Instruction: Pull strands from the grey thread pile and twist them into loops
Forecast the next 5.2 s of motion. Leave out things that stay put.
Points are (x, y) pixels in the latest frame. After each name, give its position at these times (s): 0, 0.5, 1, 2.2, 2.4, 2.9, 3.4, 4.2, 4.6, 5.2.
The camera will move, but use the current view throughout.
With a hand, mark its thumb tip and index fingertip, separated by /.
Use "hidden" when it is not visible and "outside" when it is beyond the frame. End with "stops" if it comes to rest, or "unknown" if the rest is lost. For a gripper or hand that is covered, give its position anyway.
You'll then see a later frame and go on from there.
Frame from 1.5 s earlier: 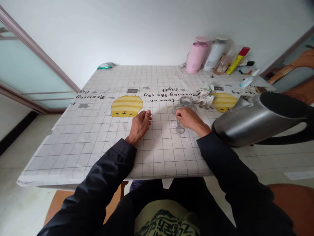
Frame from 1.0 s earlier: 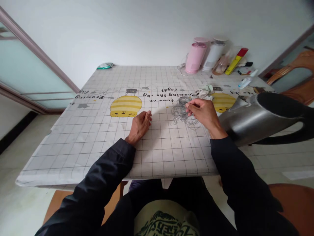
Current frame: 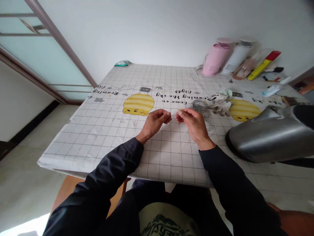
left hand: (172, 112)/(170, 118) (171, 116)/(165, 124) (172, 119)/(161, 124) (176, 121)/(177, 112) (177, 121)/(179, 117) (177, 117)/(177, 116) (173, 113)/(173, 113) (176, 117)/(173, 117) (169, 110)/(169, 114) (169, 111)/(169, 116)
right hand: (178, 111)/(177, 115) (179, 117)/(178, 116) (180, 115)/(179, 120) (180, 114)/(180, 117) (175, 116)/(176, 120) (175, 115)/(177, 120) (175, 116)/(177, 119) (183, 113)/(184, 115) (178, 116)/(179, 117) (183, 113)/(184, 116)

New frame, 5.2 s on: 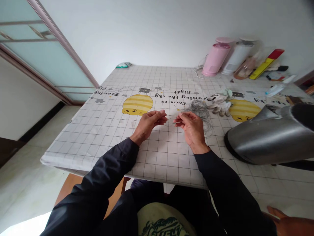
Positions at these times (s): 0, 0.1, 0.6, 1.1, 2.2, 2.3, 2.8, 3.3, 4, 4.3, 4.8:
left hand: (165, 111)/(165, 116) (170, 116)/(168, 118) (170, 119)/(166, 122) (167, 117)/(165, 121) (157, 118)/(160, 113) (163, 115)/(166, 108) (153, 102)/(160, 106) (165, 114)/(164, 114) (163, 120)/(159, 127) (163, 123)/(157, 131) (164, 123)/(157, 130)
right hand: (179, 113)/(180, 117) (177, 113)/(180, 117) (176, 113)/(177, 118) (178, 111)/(179, 117) (197, 103)/(196, 109) (192, 105)/(192, 111) (186, 108)/(186, 113) (182, 109)/(183, 115) (179, 113)/(179, 117) (177, 116)/(177, 119) (179, 118)/(174, 115)

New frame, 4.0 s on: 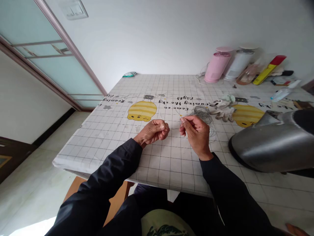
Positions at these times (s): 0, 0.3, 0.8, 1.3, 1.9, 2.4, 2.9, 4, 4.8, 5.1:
grey thread strand: (175, 113) (174, 116) (174, 116) (174, 118) (177, 117) (179, 121) (176, 120) (176, 123) (173, 120) (172, 118)
left hand: (166, 126)/(163, 132) (167, 128)/(161, 136) (167, 128)/(161, 135) (168, 130)/(161, 135) (169, 119)/(171, 120) (174, 126)/(173, 126) (172, 124)/(171, 125) (173, 125)/(171, 128) (167, 119)/(166, 124) (162, 117)/(161, 122)
right hand: (181, 119)/(181, 123) (180, 121)/(179, 124) (181, 123)/(177, 121) (182, 123)/(178, 122) (185, 120)/(183, 119) (185, 119)/(184, 120) (182, 122)/(182, 122) (178, 124)/(179, 124) (178, 120)/(179, 124) (184, 117)/(183, 122)

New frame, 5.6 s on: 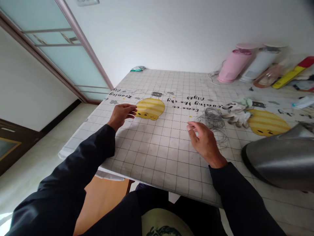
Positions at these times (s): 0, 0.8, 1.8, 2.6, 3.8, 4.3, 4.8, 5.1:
grey thread strand: (142, 109) (112, 103) (110, 100) hidden hidden hidden hidden hidden
grey thread strand: hidden hidden hidden hidden hidden (210, 139) (198, 126) (196, 128)
left hand: (137, 106)/(136, 108) (111, 102)/(109, 102) (108, 99)/(107, 99) (116, 97)/(117, 98) (172, 128)/(170, 132) (173, 128)/(171, 131) (195, 124)/(196, 119) (193, 124)/(190, 123)
right hand: (188, 127)/(185, 124) (180, 137)/(178, 131) (179, 135)/(179, 132) (205, 120)/(201, 118) (215, 144)/(214, 147) (214, 136)/(215, 139) (200, 118)/(203, 121) (200, 120)/(201, 122)

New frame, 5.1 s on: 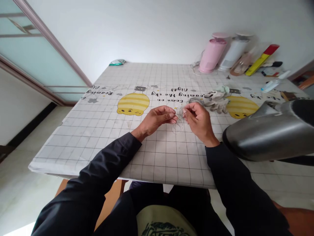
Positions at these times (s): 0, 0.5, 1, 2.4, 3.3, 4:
grey thread strand: (179, 118) (179, 120) (175, 123) (178, 119) (173, 119) (173, 117)
left hand: (175, 115)/(173, 115) (172, 114)/(169, 113) (176, 117)/(173, 119) (170, 116)/(173, 119) (168, 107)/(165, 116) (170, 108)/(167, 117)
right hand: (182, 110)/(184, 112) (183, 108)/(186, 112) (177, 118)/(180, 120) (183, 113)/(183, 113) (180, 118)/(180, 117) (178, 114)/(183, 114)

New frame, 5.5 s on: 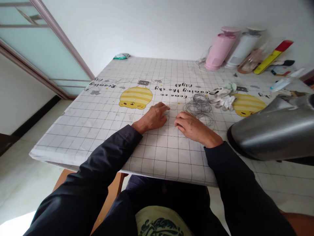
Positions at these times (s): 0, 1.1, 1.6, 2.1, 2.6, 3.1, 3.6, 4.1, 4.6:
grey thread strand: (173, 117) (179, 113) (173, 110) (165, 111) (166, 111) (176, 114) (181, 118) (176, 116) (175, 116)
left hand: (163, 117)/(170, 110) (178, 109)/(177, 114) (170, 99)/(171, 103) (158, 91)/(159, 95) (164, 97)/(165, 98) (181, 115)/(178, 121) (184, 122)/(182, 125) (178, 115)/(176, 119) (177, 111)/(175, 116)
right hand: (178, 125)/(176, 130) (185, 105)/(180, 109) (197, 98)/(198, 114) (186, 116)/(177, 113) (184, 113)/(181, 120) (177, 113)/(174, 112) (185, 106)/(182, 110) (184, 111)/(177, 112) (183, 115)/(174, 113)

